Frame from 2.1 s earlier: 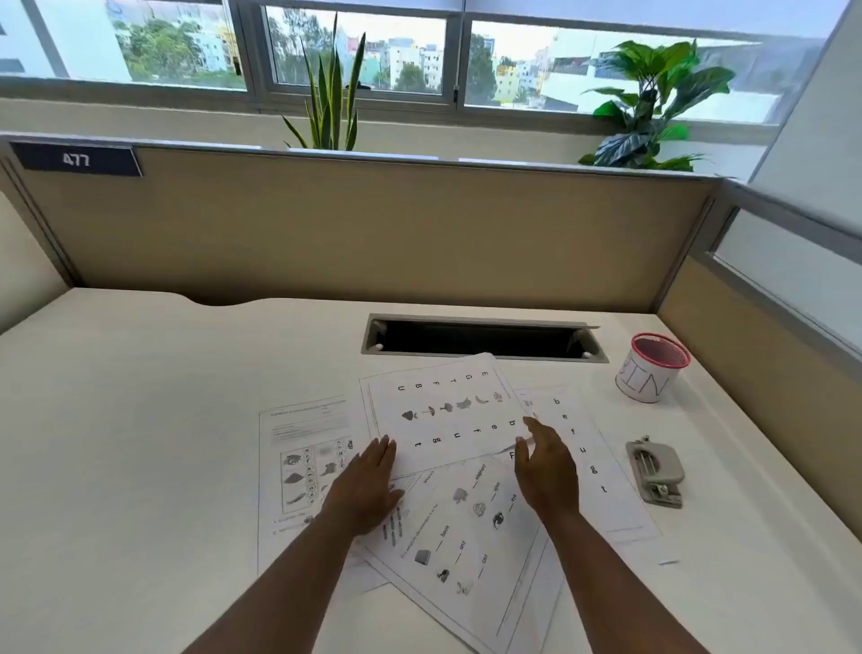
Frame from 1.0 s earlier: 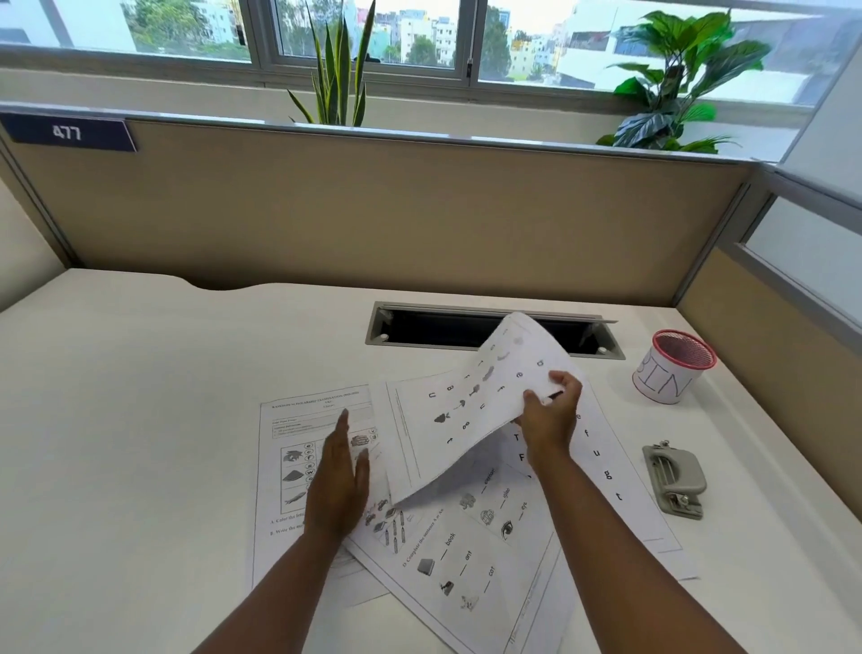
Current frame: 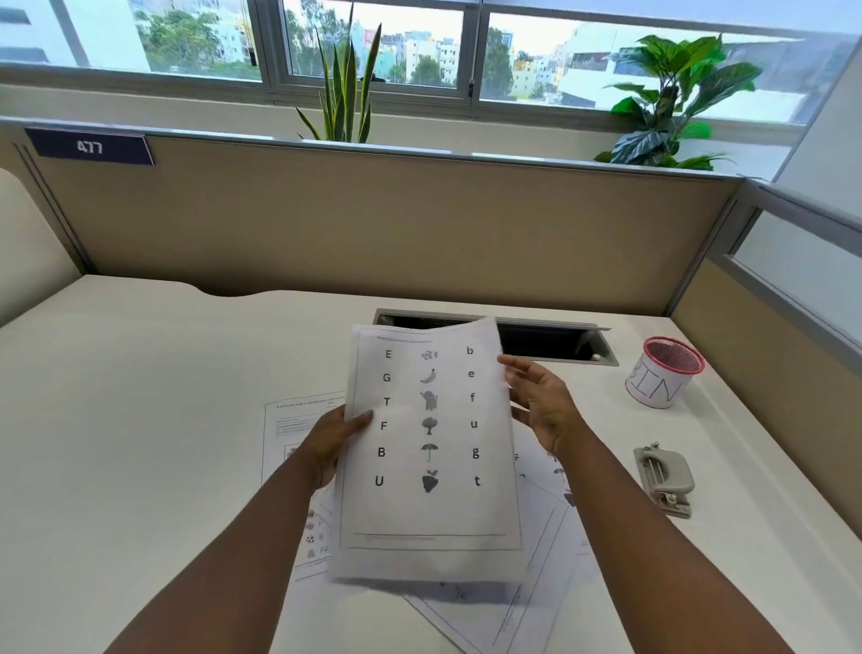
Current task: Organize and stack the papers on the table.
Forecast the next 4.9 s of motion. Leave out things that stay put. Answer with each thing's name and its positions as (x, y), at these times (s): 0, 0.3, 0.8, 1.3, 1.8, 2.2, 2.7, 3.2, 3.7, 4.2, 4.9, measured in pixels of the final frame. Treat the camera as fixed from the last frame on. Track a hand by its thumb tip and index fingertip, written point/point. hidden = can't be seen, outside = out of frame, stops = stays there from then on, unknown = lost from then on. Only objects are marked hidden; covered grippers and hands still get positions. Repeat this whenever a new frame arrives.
letter-matching worksheet: (430, 448) (355, 412) (318, 393) (308, 413) (395, 471) (412, 484) (351, 499) hidden hidden hidden hidden
fill-in-the-blank picture worksheet: (496, 604) (460, 542) (460, 525) (467, 511) (526, 375) (535, 335) (441, 459) (410, 484) (413, 487) stops
letter-matching worksheet: (552, 475) (552, 475) (552, 475) (552, 475) (552, 475) (552, 475) (552, 475) (552, 475) (549, 473) (545, 477) (513, 468)
left hand: (375, 415)/(379, 409) (298, 402)/(292, 399) (273, 395)/(270, 391) (262, 412)/(266, 410) (330, 444)/(319, 441) (351, 458)/(346, 452) (335, 431)/(343, 450) (354, 456)/(351, 456) stops
right hand: (502, 375)/(496, 363) (493, 480)/(505, 469) (481, 503)/(523, 463) (520, 457)/(525, 444) (596, 354)/(602, 350) (623, 347)/(631, 344) (508, 445)/(509, 441) (488, 442)/(484, 448) (566, 473)/(622, 474) (556, 476)/(621, 477) (543, 480)/(583, 477)

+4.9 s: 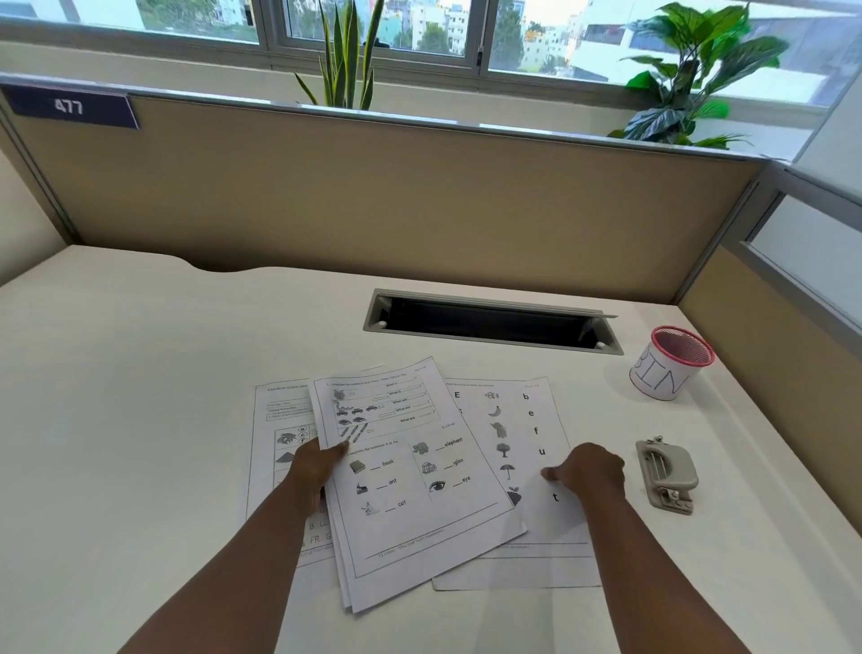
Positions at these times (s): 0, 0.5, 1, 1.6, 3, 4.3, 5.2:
fill-in-the-blank picture worksheet: (408, 479) (409, 479) (410, 478) (355, 514) hidden hidden hidden
letter-matching worksheet: (515, 472) (517, 468) (507, 361) (427, 419) (457, 424) (419, 464) (454, 390)
picture-grid worksheet: (279, 445) (279, 445) (279, 445) (279, 445) (331, 478) hidden hidden
left hand: (349, 442)/(343, 441) (349, 446)/(345, 444) (349, 446)/(345, 443) (311, 412)/(342, 432) (291, 428)/(260, 424) (358, 431)/(359, 431) (395, 350)/(402, 327)
right hand: (541, 472)/(583, 470) (551, 465)/(568, 471) (560, 307)/(558, 310) (497, 386)/(498, 388) (508, 413)/(504, 409) (472, 451)/(469, 452) (510, 396)/(504, 392)

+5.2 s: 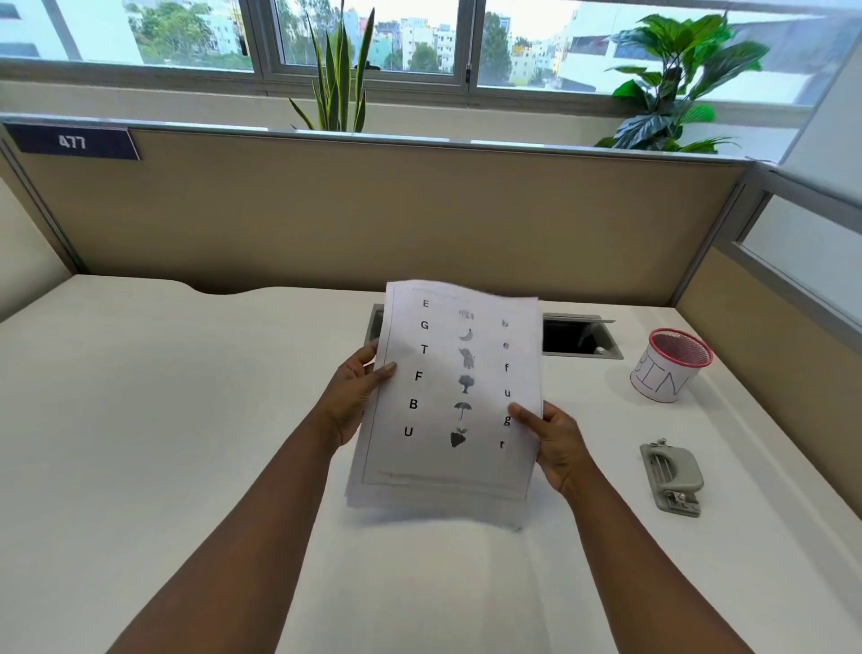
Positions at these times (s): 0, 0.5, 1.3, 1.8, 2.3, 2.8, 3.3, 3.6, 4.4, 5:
letter-matching worksheet: (453, 402) (478, 359) (480, 375) (448, 341) (454, 360) (470, 379) (473, 371) (473, 387) (473, 392) (482, 361)
left hand: (396, 364)/(402, 341) (432, 353)/(432, 339) (433, 367)/(431, 351) (407, 349)/(402, 338) (410, 372)/(398, 359) (385, 375)/(381, 364) (401, 376)/(398, 367) (401, 389)/(397, 376) (397, 383)/(399, 379) (418, 394)/(413, 381)
right hand: (510, 405)/(505, 401) (529, 377)/(535, 362) (523, 388)/(527, 381) (531, 399)/(562, 398) (509, 418)/(524, 405) (551, 403)/(559, 399) (542, 395)/(551, 389) (542, 409)/(553, 400) (550, 409)/(583, 396) (503, 408)/(509, 395)

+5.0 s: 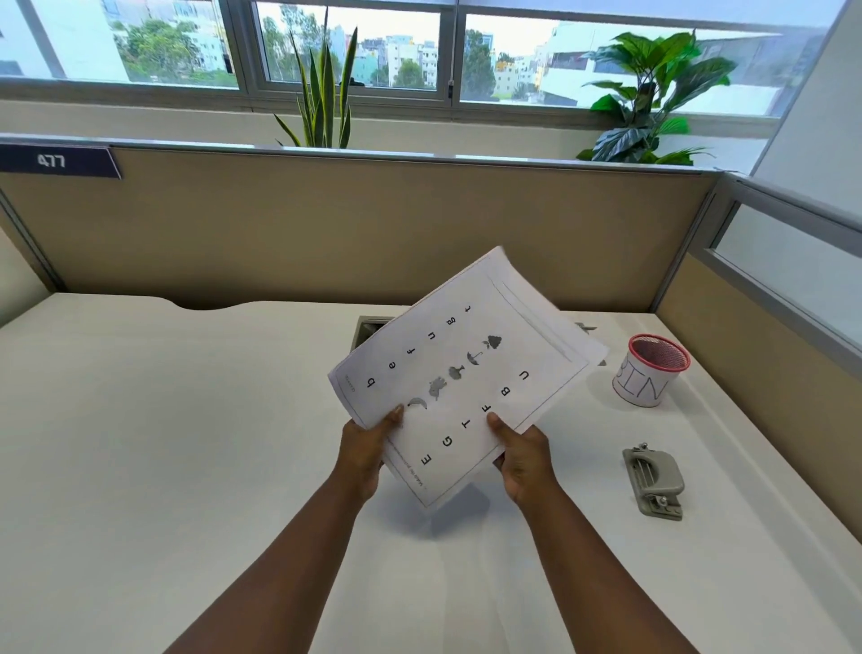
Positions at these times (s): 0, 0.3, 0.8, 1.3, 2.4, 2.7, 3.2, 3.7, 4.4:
letter-matching worksheet: (463, 371) (469, 371) (457, 357) (456, 371) (446, 402) (450, 435) (457, 451) (441, 473) (469, 431)
left hand: (401, 405)/(395, 393) (370, 383)/(383, 384) (409, 369)/(415, 368) (413, 382)/(413, 373) (404, 387)/(403, 382) (411, 424)/(408, 418) (405, 435)/(410, 428) (427, 395)/(435, 390) (393, 358)/(320, 348)
right hand: (486, 417)/(491, 404) (511, 402)/(514, 395) (501, 388)/(503, 387) (499, 393)/(507, 388) (504, 413)/(504, 410) (504, 444)/(506, 443) (508, 456)/(509, 459) (475, 403)/(486, 341) (515, 406)/(522, 423)

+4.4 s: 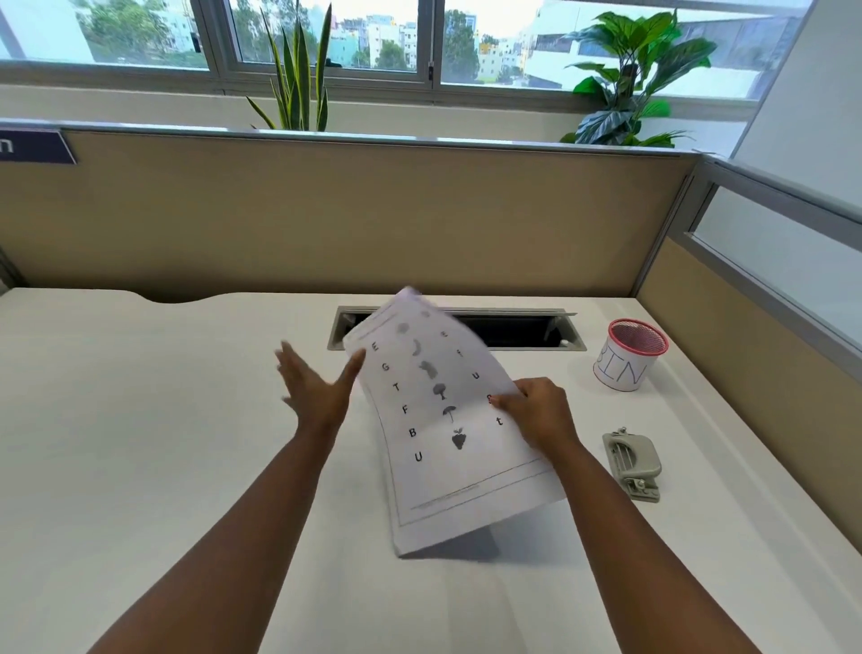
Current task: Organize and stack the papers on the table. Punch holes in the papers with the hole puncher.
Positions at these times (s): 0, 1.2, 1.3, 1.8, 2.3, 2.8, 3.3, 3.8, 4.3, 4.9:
letter-matching worksheet: (447, 421) (443, 474) (444, 475) (438, 470) (445, 471) (444, 467) (443, 467) (445, 467) (446, 470) (446, 451)
grey hole puncher: (633, 464) (633, 464) (633, 464) (628, 461) (588, 455) (548, 453) stops
left hand: (367, 349)/(292, 340) (392, 447)/(387, 446) (391, 448)/(385, 447) (387, 449)/(384, 450) (402, 455)/(398, 449) (398, 451)/(399, 446) (398, 450)/(398, 445) (401, 451)/(399, 445) (401, 452)/(398, 444) (399, 437)/(397, 428)
right hand: (493, 394)/(500, 411) (522, 468)/(517, 484) (522, 464)/(517, 474) (640, 439)/(663, 447) (586, 436)/(588, 448) (560, 440)/(549, 448) (565, 444)/(550, 446) (553, 440)/(539, 444) stops

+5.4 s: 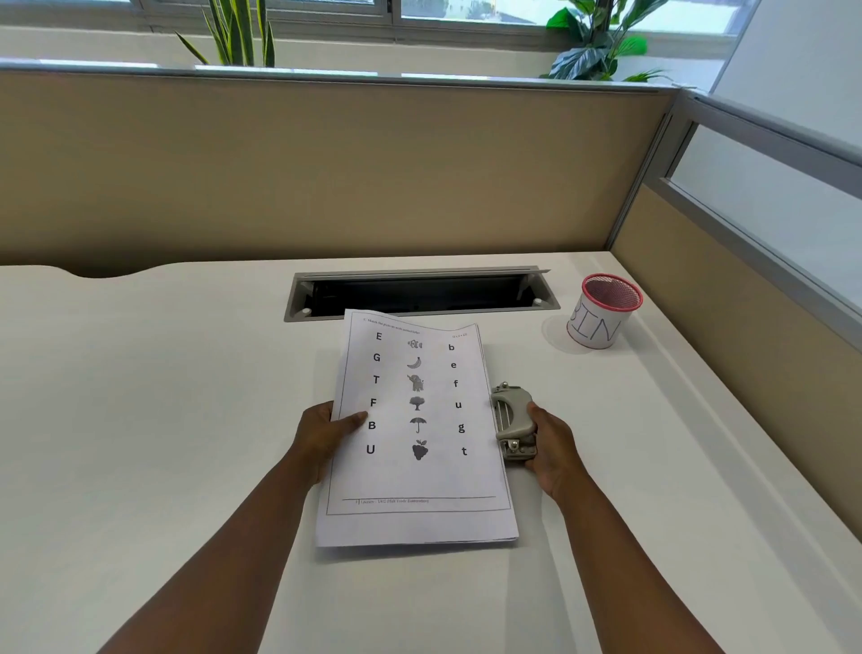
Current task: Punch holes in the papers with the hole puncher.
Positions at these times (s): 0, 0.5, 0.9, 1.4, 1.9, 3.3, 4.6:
letter-matching worksheet: (418, 429) (431, 442) stops
left hand: (367, 415)/(363, 409) (382, 429)/(381, 421) (383, 436)/(379, 429) stops
right hand: (524, 407)/(512, 412) (524, 405)/(512, 414) (503, 396)/(492, 417) (497, 401)/(496, 418) (495, 401)/(497, 418) (495, 398)/(502, 416) (527, 361)/(532, 383)

